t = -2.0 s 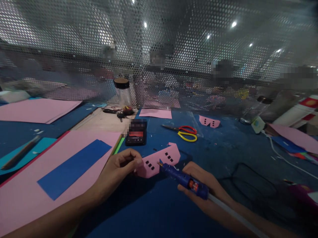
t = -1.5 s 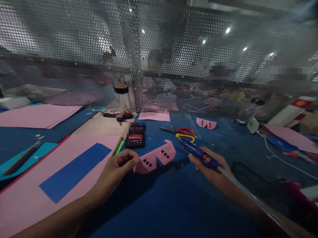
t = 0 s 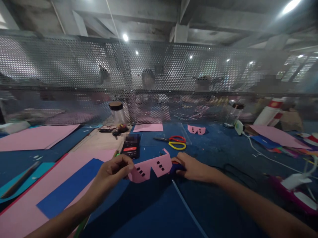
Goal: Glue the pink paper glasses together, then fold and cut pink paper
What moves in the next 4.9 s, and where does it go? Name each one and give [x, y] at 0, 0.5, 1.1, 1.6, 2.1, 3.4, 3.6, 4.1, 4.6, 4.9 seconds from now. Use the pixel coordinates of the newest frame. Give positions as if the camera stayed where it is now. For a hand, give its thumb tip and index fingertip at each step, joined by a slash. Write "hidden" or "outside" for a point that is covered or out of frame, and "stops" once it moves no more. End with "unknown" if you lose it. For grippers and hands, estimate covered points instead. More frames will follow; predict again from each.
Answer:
pink paper glasses: [151, 166] [164, 171] [172, 169] [172, 170] [172, 170] [169, 174] stops
blue hot glue gun: [174, 167] [170, 162] stops
left hand: [135, 164]/[132, 170] [149, 165]/[146, 171] [152, 165]/[151, 154] [154, 166]/[156, 160] [154, 167]/[155, 160] [151, 163]/[152, 172] [152, 164]/[151, 174] [151, 162]/[151, 172] [151, 161]/[149, 173] [150, 161]/[151, 170]
right hand: [177, 173]/[170, 164] [185, 159]/[177, 152] [191, 169]/[186, 168] [190, 169]/[186, 169] [189, 170]/[186, 171] [189, 173]/[186, 175] [188, 174]/[186, 175] stops

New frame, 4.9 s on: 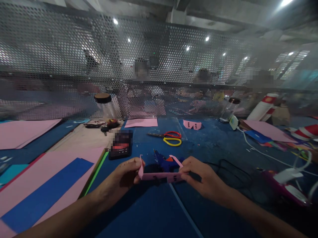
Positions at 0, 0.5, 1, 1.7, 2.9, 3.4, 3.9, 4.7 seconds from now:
left hand: [142, 161]/[143, 171] [142, 162]/[140, 174] [140, 162]/[144, 164] [140, 160]/[139, 169] [140, 158]/[139, 171] [143, 162]/[142, 174] [142, 160]/[142, 172] [140, 163]/[139, 174]

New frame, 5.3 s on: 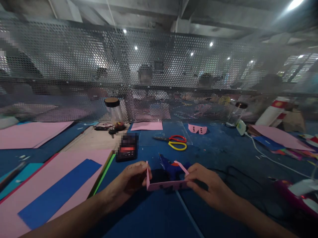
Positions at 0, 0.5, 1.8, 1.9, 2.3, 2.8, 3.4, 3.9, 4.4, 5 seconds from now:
left hand: [149, 164]/[149, 175] [149, 166]/[149, 177] [150, 170]/[150, 174] [150, 170]/[149, 174] [151, 169]/[150, 176] [151, 170]/[150, 173] [151, 172]/[150, 174] stops

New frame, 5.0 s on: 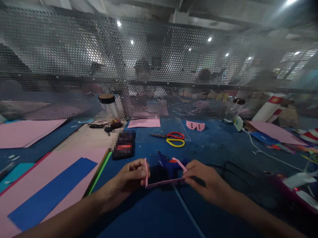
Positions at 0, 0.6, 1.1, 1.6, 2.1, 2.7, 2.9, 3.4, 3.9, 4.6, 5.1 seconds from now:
pink paper glasses: [165, 182] [165, 183] [165, 183] [165, 183] [165, 183] [165, 183] [164, 183] [165, 184] [170, 184] [171, 187] [173, 190]
left hand: [148, 172]/[147, 173] [146, 170]/[145, 176] [146, 167]/[145, 175] [145, 165]/[145, 171] [145, 164]/[145, 172] [145, 164]/[144, 173] [145, 164]/[145, 172] [145, 165]/[145, 172] [146, 165]/[146, 172] [148, 167]/[146, 173] [148, 168]/[146, 174]
right hand: [188, 180]/[184, 181] [188, 180]/[183, 181] [187, 180]/[183, 181] [188, 180]/[183, 181] [188, 180]/[183, 181] [188, 180]/[183, 181] [188, 181]/[183, 181] [187, 181]/[184, 182] [190, 165]/[182, 155] [192, 160]/[184, 159] [193, 160]/[189, 164]

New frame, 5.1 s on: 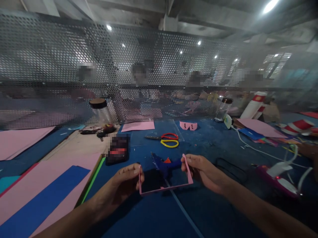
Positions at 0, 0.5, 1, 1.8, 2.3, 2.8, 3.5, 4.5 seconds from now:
pink paper glasses: [166, 188] [168, 189] [168, 192] [168, 194] [168, 194] [168, 195] stops
right hand: [185, 158]/[181, 162] [185, 161]/[181, 157] [185, 159]/[182, 157] [186, 158]/[187, 162] [188, 158]/[185, 159] [188, 159]/[188, 165] [191, 168]/[189, 166] [189, 169]/[187, 168]

